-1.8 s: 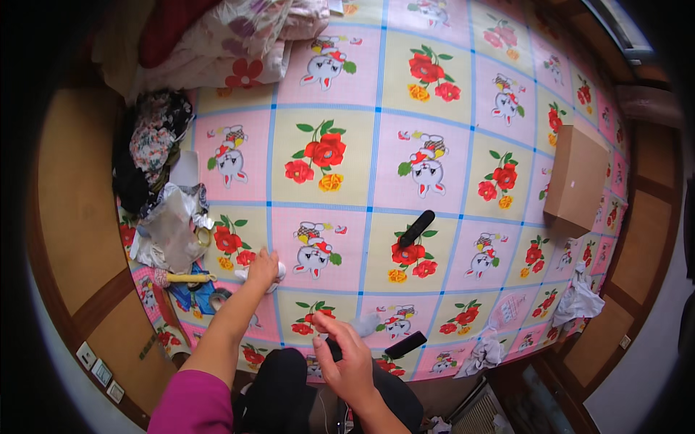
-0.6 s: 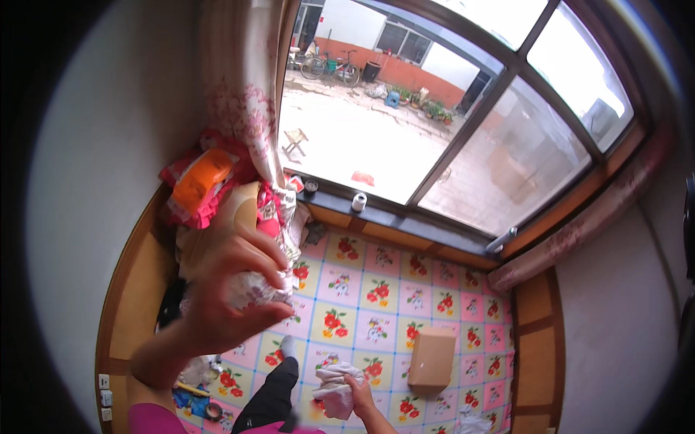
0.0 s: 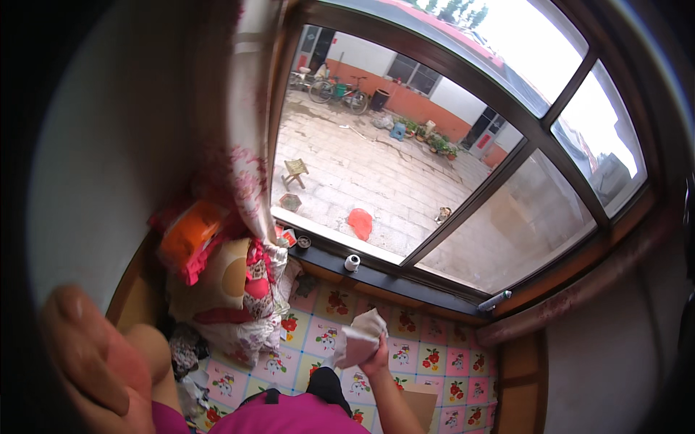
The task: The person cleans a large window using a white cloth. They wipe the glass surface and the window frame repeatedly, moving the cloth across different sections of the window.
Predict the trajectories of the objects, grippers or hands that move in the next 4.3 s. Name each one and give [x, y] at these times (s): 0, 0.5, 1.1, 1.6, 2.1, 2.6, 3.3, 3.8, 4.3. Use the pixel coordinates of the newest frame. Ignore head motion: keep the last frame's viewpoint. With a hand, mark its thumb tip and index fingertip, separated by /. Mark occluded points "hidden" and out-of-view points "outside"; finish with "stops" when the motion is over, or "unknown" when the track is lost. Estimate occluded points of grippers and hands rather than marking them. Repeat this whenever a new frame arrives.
white cloth: [359, 339] [511, 152] [443, 210] [429, 146] [453, 109] [479, 134] [455, 119] [299, 63] [343, 129]
right hand: [385, 332]/[366, 323] [522, 153]/[528, 151] [443, 210]/[456, 208] [417, 153]/[425, 142] [430, 108]/[452, 101] [481, 126]/[500, 128] [443, 113]/[464, 108] [285, 64]/[288, 56] [340, 125]/[341, 123]

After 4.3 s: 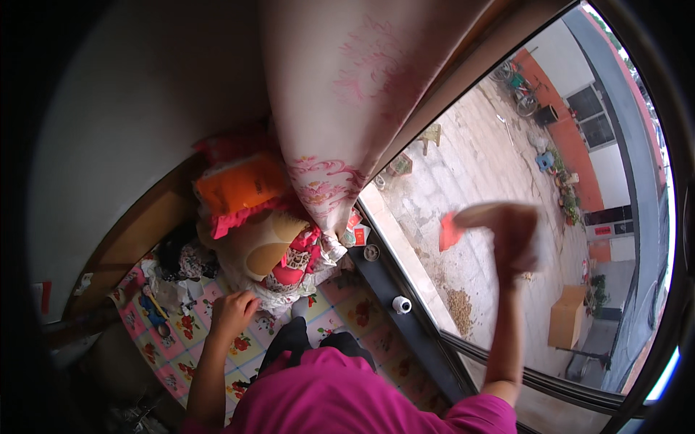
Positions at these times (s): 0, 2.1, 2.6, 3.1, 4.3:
white cloth: [510, 228] [394, 143] [366, 194] hidden hidden
left hand: [260, 303]/[251, 303] [434, 146]/[429, 122] [388, 188]/[378, 181] [410, 163]/[424, 165] [432, 161]/[425, 141]
right hand: [511, 219]/[515, 213] [428, 331]/[430, 328] [423, 323]/[423, 322] stops

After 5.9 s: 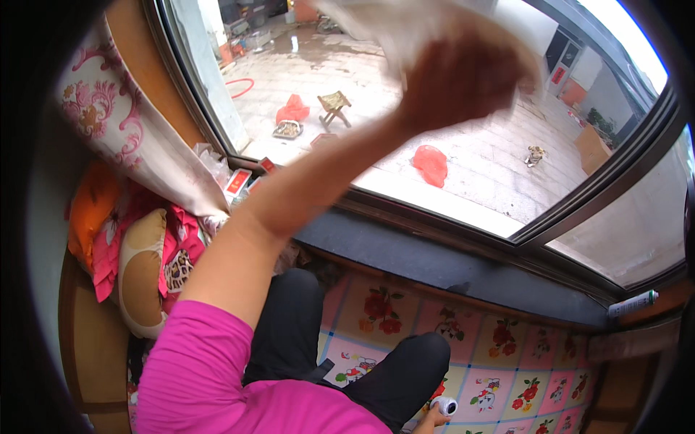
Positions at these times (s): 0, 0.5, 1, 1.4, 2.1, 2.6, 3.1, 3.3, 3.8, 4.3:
white cloth: [434, 38] outside [471, 179] hidden [499, 174] hidden [538, 196] [497, 222] [618, 124] hidden
left hand: [495, 95]/[499, 72] outside [479, 189]/[488, 188] unknown
right hand: [440, 405]/[449, 414] [429, 385]/[435, 389] [435, 366]/[439, 366] [433, 364]/[435, 362] [437, 380]/[437, 378] [465, 372]/[462, 367] [453, 378]/[453, 373] [472, 379]/[472, 375] [596, 211]/[608, 213] [598, 168]/[614, 171]

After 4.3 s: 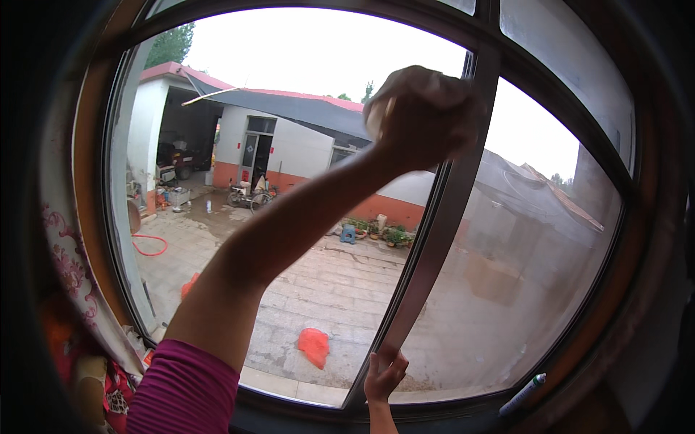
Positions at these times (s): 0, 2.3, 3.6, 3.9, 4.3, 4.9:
white cloth: [418, 95] hidden hidden [289, 397] [305, 404] [411, 37]
left hand: [464, 133]/[471, 106] [407, 256]/[418, 234] unknown
right hand: [371, 355]/[392, 350] [407, 370]/[404, 357] [378, 409]/[376, 406] [361, 419]/[359, 416] [293, 406]/[318, 390] [385, 26]/[402, 8]

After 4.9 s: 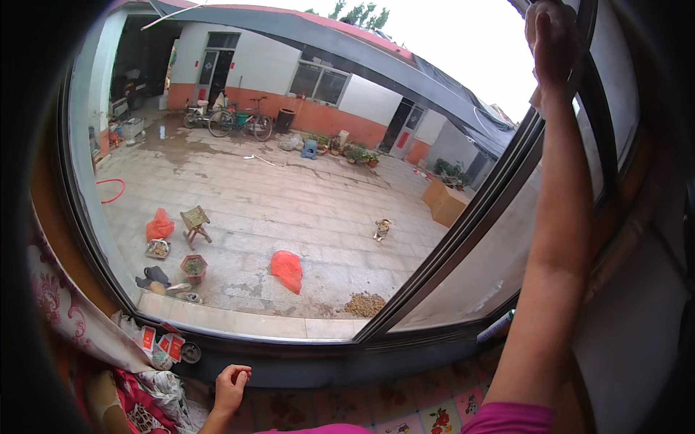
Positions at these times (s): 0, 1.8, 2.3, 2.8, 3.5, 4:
white cloth: [546, 33] hidden [274, 337] [344, 189] [425, 58] [221, 307]
left hand: [246, 372]/[251, 371] [204, 394]/[206, 391] [193, 413]/[194, 410] [195, 399]/[198, 396] [186, 401]/[188, 398] [153, 362]/[153, 356]

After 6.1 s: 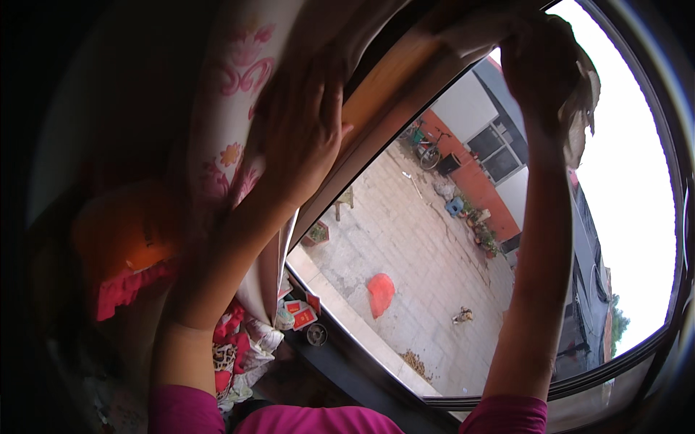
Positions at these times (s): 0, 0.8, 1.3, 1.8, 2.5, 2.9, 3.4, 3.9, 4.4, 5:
white cloth: [565, 81] [574, 129] [336, 247] [342, 254] [359, 273] [311, 265] [329, 306] [346, 325] [384, 381] [391, 398]
pink floral curtain: [239, 152] [240, 187] [227, 205] [217, 220] [217, 220] [232, 254] [228, 256] [262, 273] stops
red cards with white borders: [301, 315] [301, 315] [301, 315] [301, 315] [301, 315] [301, 315] [301, 315] [302, 323] [313, 326] [315, 332]
left hand: [345, 130]/[339, 62] [354, 119]/[349, 53] unknown
right hand: [516, 25]/[523, 17] [568, 143]/[571, 121] [313, 236]/[314, 229] [320, 247]/[322, 243] [338, 269]/[341, 261] [294, 266]/[298, 259] [309, 302]/[313, 301] [330, 322]/[329, 317] [376, 377]/[373, 373] [392, 398]/[392, 389]

